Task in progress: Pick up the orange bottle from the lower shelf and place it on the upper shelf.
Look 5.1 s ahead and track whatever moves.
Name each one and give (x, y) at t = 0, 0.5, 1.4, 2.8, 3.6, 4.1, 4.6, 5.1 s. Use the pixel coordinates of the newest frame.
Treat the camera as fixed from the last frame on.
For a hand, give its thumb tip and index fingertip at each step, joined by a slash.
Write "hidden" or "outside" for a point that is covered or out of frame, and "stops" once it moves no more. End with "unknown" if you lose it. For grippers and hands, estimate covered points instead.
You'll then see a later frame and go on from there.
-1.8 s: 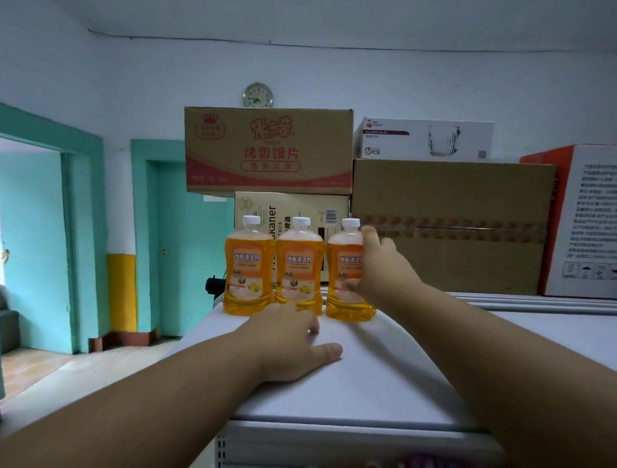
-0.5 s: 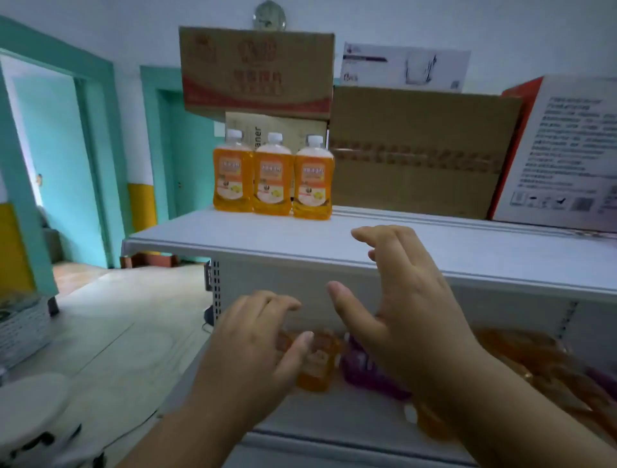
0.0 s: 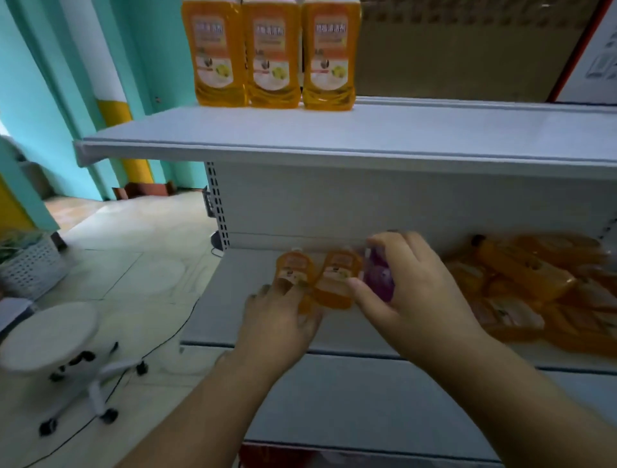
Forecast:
orange bottle with white cap: (294, 272) (293, 280) (246, 297) outside (420, 63) (399, 56) (387, 57) (399, 97)
orange bottle with white cap: (337, 278) (337, 278) (316, 297) outside (529, 53) (495, 63) (476, 64) (471, 57)
left hand: (319, 311)/(307, 293) (310, 288)/(275, 280) (250, 304)/(240, 286) unknown
right hand: (347, 281)/(362, 235) (338, 272)/(348, 245) (292, 300)/(339, 268) unknown

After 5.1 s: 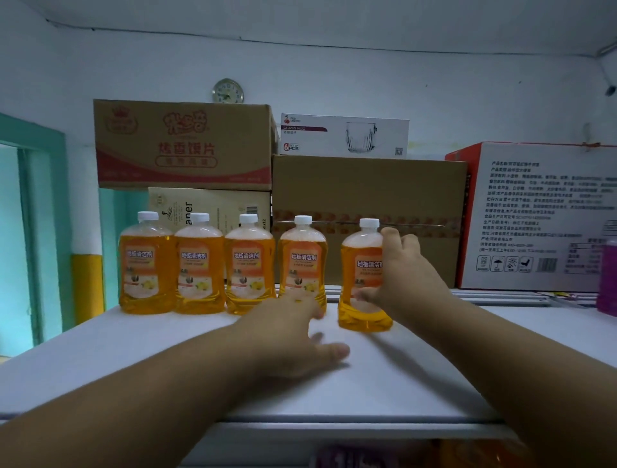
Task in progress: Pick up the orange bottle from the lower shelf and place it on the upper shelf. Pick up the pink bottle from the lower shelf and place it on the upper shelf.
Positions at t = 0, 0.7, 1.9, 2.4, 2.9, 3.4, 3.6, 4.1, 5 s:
orange bottle with white cap: (366, 277) (355, 269) (351, 285) stops
left hand: (351, 346)/(327, 309) (353, 360)/(317, 334) outside outside outside outside outside outside unknown
right hand: (352, 292)/(380, 231) (342, 282)/(372, 226) outside outside outside/(362, 466) outside outside outside unknown

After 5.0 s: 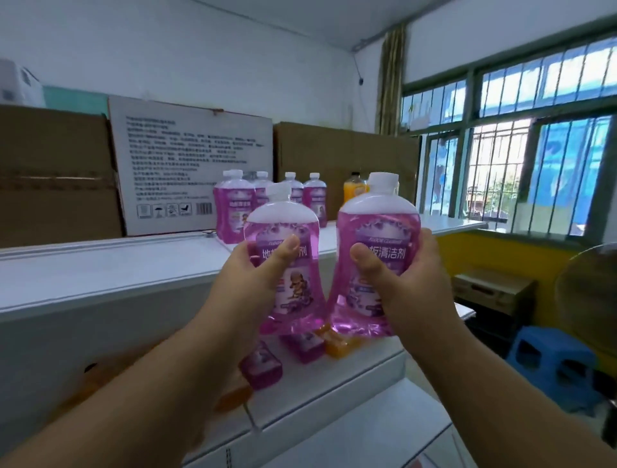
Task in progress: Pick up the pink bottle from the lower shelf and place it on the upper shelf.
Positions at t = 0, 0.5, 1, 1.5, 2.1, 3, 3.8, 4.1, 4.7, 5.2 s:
pink bottle with white cap: (283, 262) (302, 204) (288, 213) (277, 210) (273, 209) stops
pink bottle with white cap: (376, 259) (362, 194) (335, 203) (329, 211) (321, 209) (301, 207) (302, 213) stops
left hand: (301, 233)/(286, 237) (316, 193)/(303, 194) (307, 208)/(278, 179) (292, 215)/(280, 177) (288, 212)/(275, 175) (318, 242)/(303, 241) (323, 267)/(317, 261) (323, 354)/(315, 346) (310, 327)/(288, 348) (321, 340)/(286, 346)
right hand: (357, 251)/(385, 224) (353, 186)/(368, 173) (328, 199)/(333, 186) (324, 208)/(329, 194) (313, 216)/(322, 178) (297, 215)/(300, 182) (330, 237)/(333, 207) (343, 308)/(340, 278) (348, 315)/(341, 298) (315, 325)/(308, 312)

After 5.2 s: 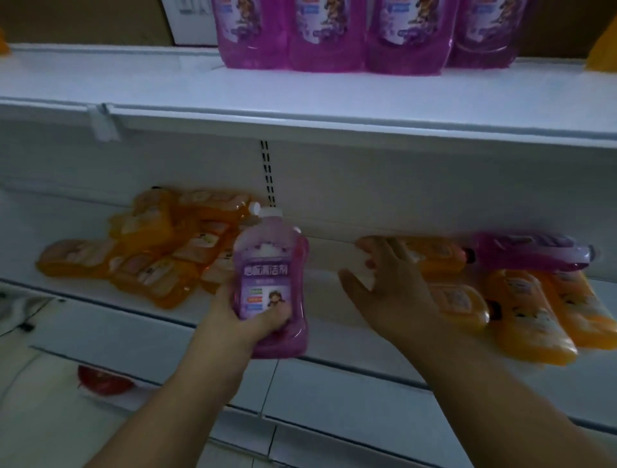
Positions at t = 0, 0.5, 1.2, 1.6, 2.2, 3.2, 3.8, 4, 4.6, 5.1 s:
pink bottle with white cap: (271, 286) (126, 288) (192, 348) (295, 374) outside outside outside outside outside outside
pink bottle with white cap: (258, 245) (259, 263) outside hidden hidden outside outside outside outside outside
left hand: (291, 311)/(266, 278) (80, 335)/(106, 273) (130, 464)/(163, 345) unknown
right hand: (340, 272)/(353, 242) (256, 265)/(279, 258) outside/(278, 381) unknown

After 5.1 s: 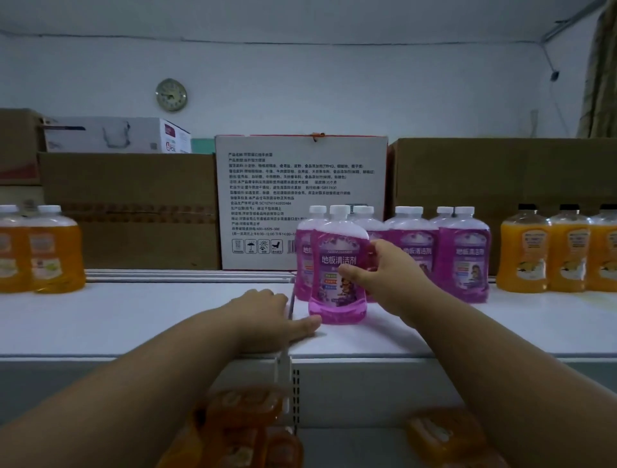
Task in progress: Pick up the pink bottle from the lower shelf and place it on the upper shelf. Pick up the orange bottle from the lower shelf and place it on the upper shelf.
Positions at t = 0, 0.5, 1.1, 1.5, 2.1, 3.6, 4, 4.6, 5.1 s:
pink bottle with white cap: (338, 267) (317, 263) (318, 270) stops
orange bottle with black cap: (174, 448) (174, 448) (174, 448) (174, 448) (164, 438) hidden outside outside outside
orange bottle with white cap: (244, 406) (244, 406) (244, 406) (244, 406) (244, 406) hidden (228, 427) outside outside
left hand: (324, 319)/(286, 323) (324, 324)/(300, 316) (293, 349)/(274, 325) outside (185, 464)/(166, 442) unknown
right hand: (337, 267)/(347, 256) (320, 274)/(333, 263) (310, 325)/(324, 304) outside/(235, 434) outside/(219, 462) unknown

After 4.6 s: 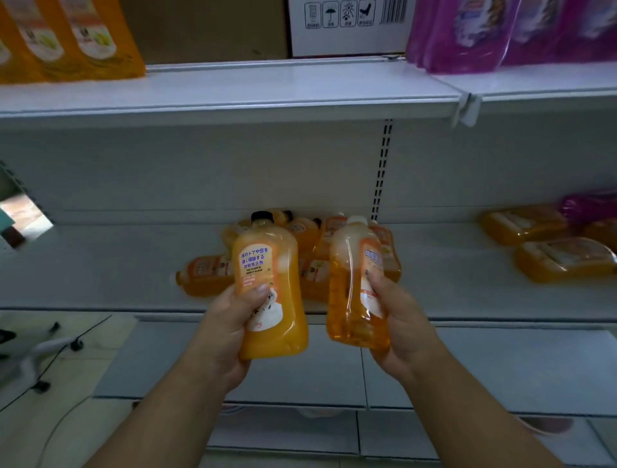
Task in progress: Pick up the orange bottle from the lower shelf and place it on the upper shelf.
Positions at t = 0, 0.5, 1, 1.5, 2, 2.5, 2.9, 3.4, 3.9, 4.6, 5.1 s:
orange bottle with black cap: (269, 289) (394, 330) outside outside outside outside outside outside outside hidden hidden
orange bottle with white cap: (358, 285) (452, 272) (213, 31) outside (49, 12) outside outside outside outside hidden hidden
left hand: (273, 293)/(274, 277) (366, 316)/(320, 256) outside/(33, 110) outside outside outside outside outside outside unknown
right hand: (363, 278)/(348, 272) (514, 307)/(465, 235) outside outside outside outside outside outside outside unknown

